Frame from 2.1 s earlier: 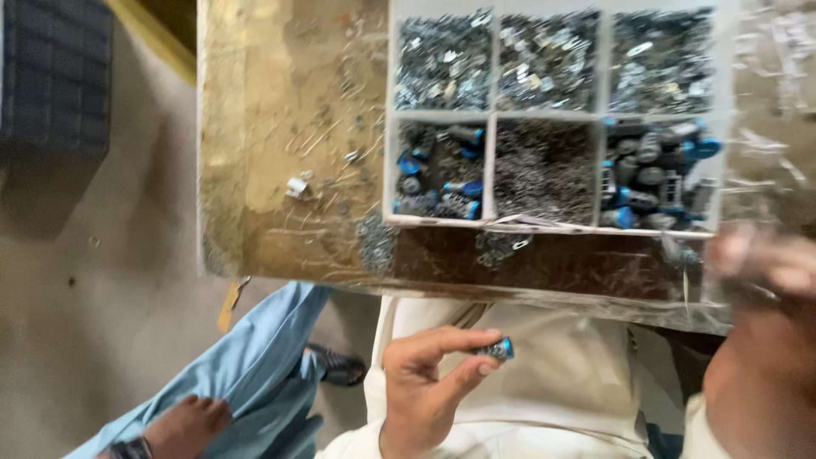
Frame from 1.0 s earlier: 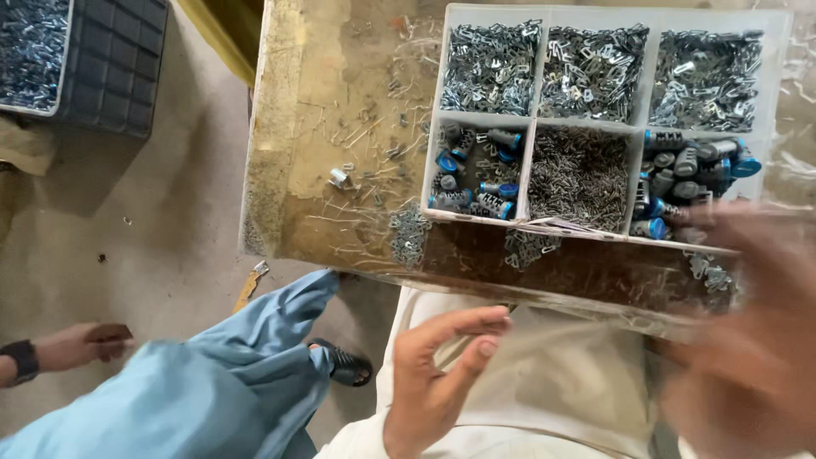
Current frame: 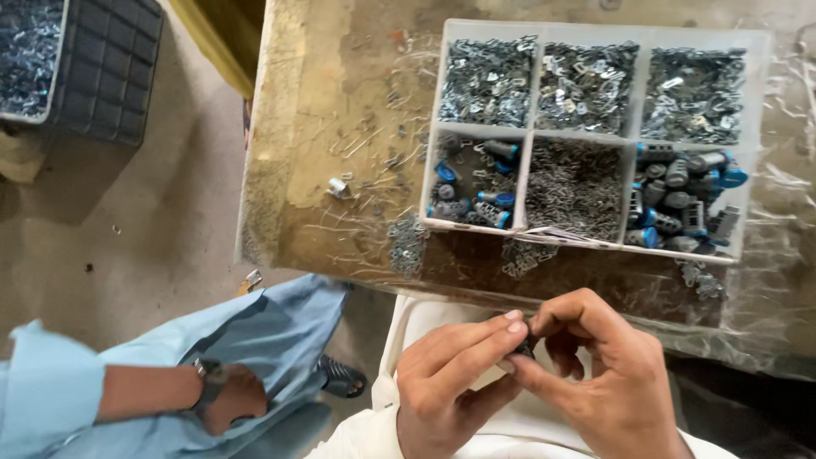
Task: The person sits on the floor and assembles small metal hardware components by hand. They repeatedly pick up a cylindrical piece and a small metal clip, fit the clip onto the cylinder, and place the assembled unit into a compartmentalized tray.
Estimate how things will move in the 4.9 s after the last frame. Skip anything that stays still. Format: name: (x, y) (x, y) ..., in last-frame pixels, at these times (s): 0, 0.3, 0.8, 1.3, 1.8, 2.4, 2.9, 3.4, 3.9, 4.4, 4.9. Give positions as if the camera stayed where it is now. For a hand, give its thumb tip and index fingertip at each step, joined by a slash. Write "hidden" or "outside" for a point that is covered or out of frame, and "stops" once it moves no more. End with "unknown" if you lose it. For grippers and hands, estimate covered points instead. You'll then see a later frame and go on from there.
grey lock cylinder with blue cap: (524, 344) (520, 244) (593, 128) (582, 146) stops
left hand: (520, 373)/(511, 326) (523, 281)/(507, 206) (577, 154)/(613, 94) (568, 180)/(592, 124) (577, 184)/(599, 121) (574, 187)/(599, 127) (579, 182)/(600, 121) (572, 185)/(595, 123) (568, 183)/(600, 118) (571, 181)/(602, 117) (574, 187)/(602, 121)
right hand: (513, 363)/(537, 325) (554, 223)/(570, 165) (593, 186)/(607, 150) (597, 196)/(611, 159) (601, 193)/(617, 163) (615, 181)/(621, 163) (604, 194)/(614, 169) (606, 198)/(611, 171) (606, 198)/(613, 176) (608, 207)/(618, 187) (615, 193)/(624, 180)

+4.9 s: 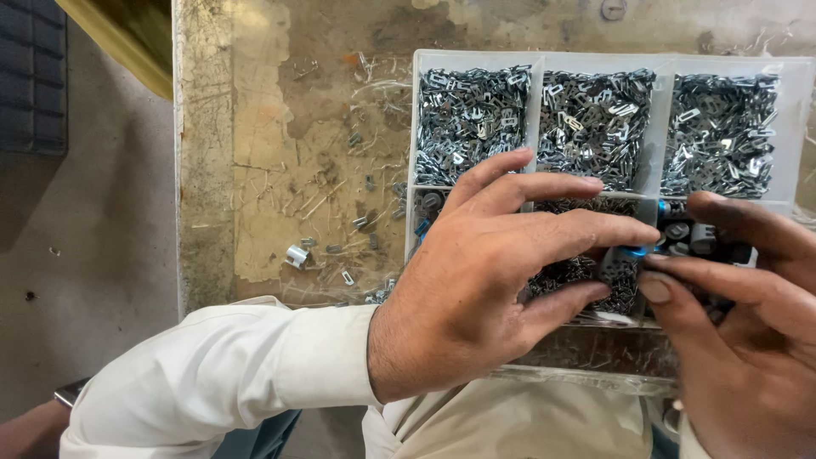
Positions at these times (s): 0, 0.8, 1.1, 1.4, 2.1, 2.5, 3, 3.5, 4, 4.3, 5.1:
grey lock cylinder with blue cap: (622, 265) (614, 272) (611, 266) (605, 254) (612, 267) (609, 265) (608, 260) (646, 267) (571, 435) (562, 421) (575, 421)
black-headed keys on a ring: hidden hidden hidden hidden hidden hidden hidden hidden outside outside (735, 268)
left hand: (604, 305)/(650, 236) (593, 308)/(639, 248) (594, 301)/(641, 240) (593, 294)/(629, 224) (594, 305)/(640, 240) (592, 305)/(634, 236) (583, 297)/(630, 233) (616, 312)/(657, 248) (554, 442)/(573, 406) (564, 452)/(560, 396) (579, 456)/(573, 392)
right hand: (645, 278)/(659, 264) (646, 270)/(655, 270) (628, 271)/(642, 261) (617, 280)/(634, 253) (640, 275)/(645, 271) (637, 277)/(646, 273) (635, 266)/(640, 260) (747, 361)/(786, 338) outside outside outside

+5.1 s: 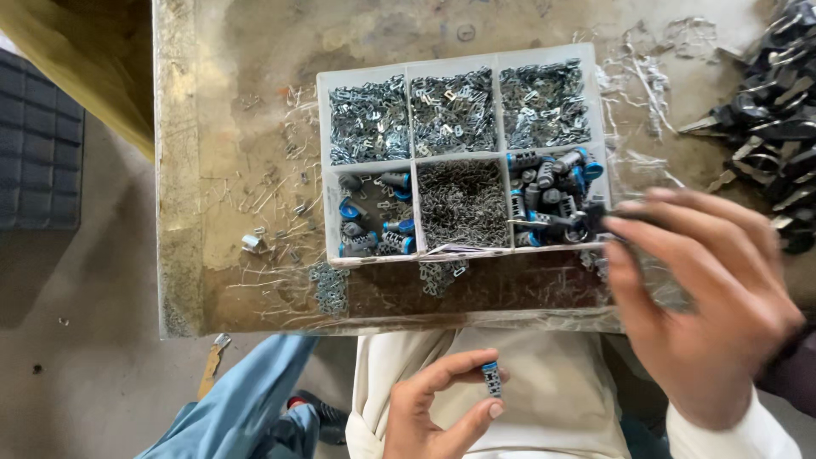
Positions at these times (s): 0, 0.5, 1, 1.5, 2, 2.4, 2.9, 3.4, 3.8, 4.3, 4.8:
grey lock cylinder with blue cap: (492, 379) (478, 373) (466, 372) (348, 361) (347, 356) (348, 354) (372, 356) (401, 367) (402, 369) (400, 370) (378, 356)
left hand: (498, 407)/(489, 355) (486, 400)/(477, 348) (473, 397)/(463, 346) (363, 381)/(345, 341) (357, 377)/(343, 336) (358, 376)/(345, 332) (380, 382)/(370, 335) (407, 394)/(395, 343) (411, 394)/(396, 340) (405, 396)/(391, 343) (392, 381)/(374, 336)
right hand: (617, 240)/(619, 228) (571, 275)/(571, 252) (571, 278)/(565, 261) (369, 335)/(330, 302) (390, 342)/(347, 309) (388, 329)/(352, 294) (400, 342)/(399, 325) (429, 365)/(434, 345) (428, 366)/(429, 349) (412, 351)/(404, 332) (413, 346)/(402, 329)

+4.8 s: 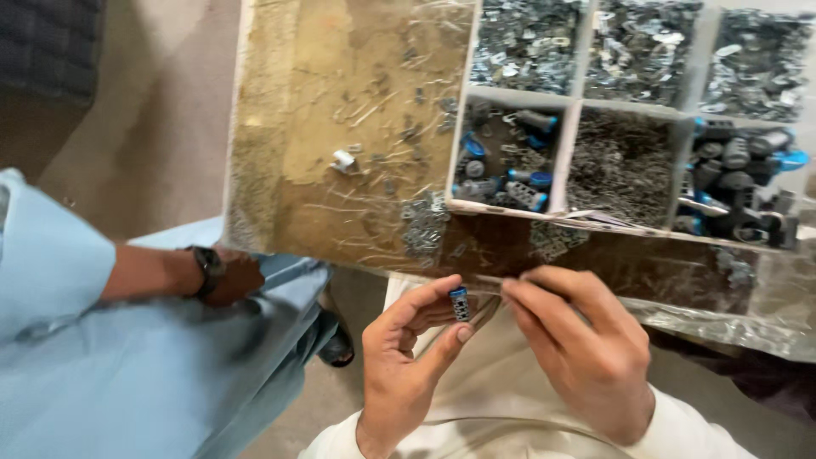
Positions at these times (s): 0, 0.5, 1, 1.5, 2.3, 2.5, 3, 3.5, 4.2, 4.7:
grey lock cylinder with blue cap: (460, 303) (507, 319) (502, 316) (446, 293) (519, 318) (522, 319) (510, 315) (517, 316) (531, 322) (542, 330)
left hand: (473, 333)/(458, 282) (510, 348)/(503, 288) (506, 348)/(501, 288) (456, 318)/(443, 267) (524, 348)/(517, 289) (525, 350)/(520, 290) (516, 344)/(509, 287) (524, 346)/(515, 289) (534, 352)/(528, 293) (549, 361)/(540, 305)
right hand: (513, 303)/(513, 281) (539, 327)/(546, 312) (523, 323)/(525, 302) (495, 290)/(488, 259) (537, 331)/(546, 315) (543, 329)/(547, 312) (555, 290)/(555, 265) (549, 322)/(558, 307) (600, 328)/(598, 305) (691, 283)/(713, 258)

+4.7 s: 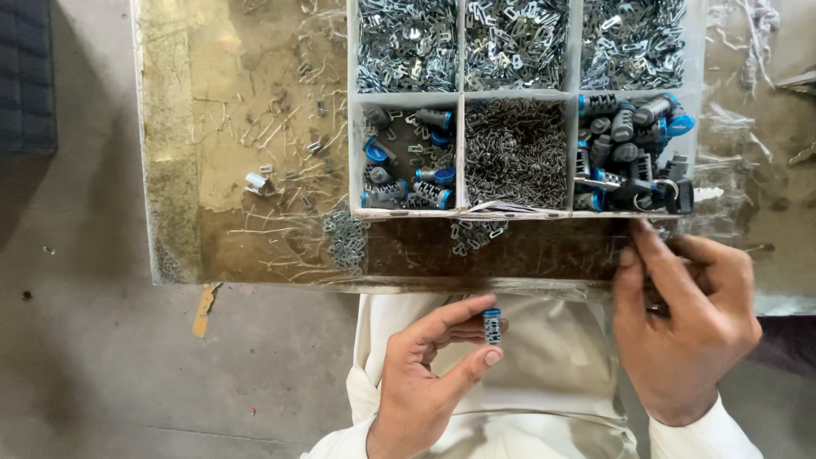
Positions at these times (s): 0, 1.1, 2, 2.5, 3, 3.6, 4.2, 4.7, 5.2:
grey lock cylinder with blue cap: (492, 326) (501, 328) (484, 321) (372, 298) (384, 303) (463, 323) (484, 324) (479, 352) (489, 347)
black-headed keys on a ring: (648, 194) (648, 194) (648, 194) (648, 194) (648, 194) (648, 194) (648, 194) (648, 194) (547, 338)
left hand: (500, 357)/(489, 302) (505, 358)/(501, 302) (484, 351)/(475, 293) (384, 322)/(366, 275) (395, 329)/(377, 280) (470, 352)/(457, 293) (472, 348)/(476, 300) (482, 371)/(475, 336) (487, 364)/(484, 336)
right hand: (631, 259)/(645, 232) (541, 337)/(544, 318) (532, 322)/(525, 302) (394, 271)/(359, 230) (423, 298)/(412, 276) (484, 337)/(485, 319) (504, 327)/(508, 297) (626, 236)/(657, 188) (564, 322)/(544, 308)

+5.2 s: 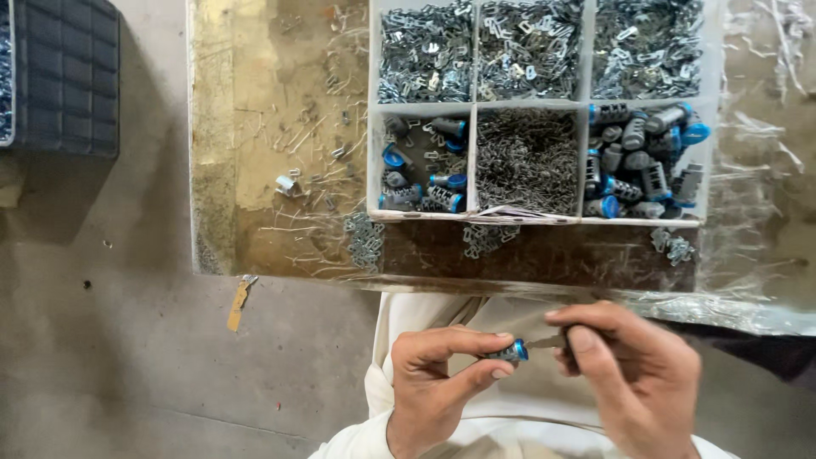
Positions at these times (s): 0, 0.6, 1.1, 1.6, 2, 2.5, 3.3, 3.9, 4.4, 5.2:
grey lock cylinder with blue cap: (507, 352) (489, 383) hidden hidden hidden hidden hidden hidden hidden hidden
black-headed keys on a ring: (567, 347) (531, 376) hidden hidden hidden hidden hidden hidden hidden hidden
grey lock cylinder with blue cap: hidden hidden hidden (431, 159) (469, 232) (514, 318) (544, 103) (537, 111) (542, 116) (535, 130)
left hand: (505, 369)/(504, 341) (498, 373)/(479, 320) unknown
right hand: (584, 331)/(564, 316) (508, 386)/(503, 356) (581, 269)/(575, 225) (416, 174)/(425, 144) (408, 182)/(416, 163) (527, 339)/(538, 310) (541, 156)/(559, 112) (549, 162)/(557, 138) (564, 154)/(578, 124) (567, 154)/(579, 142)

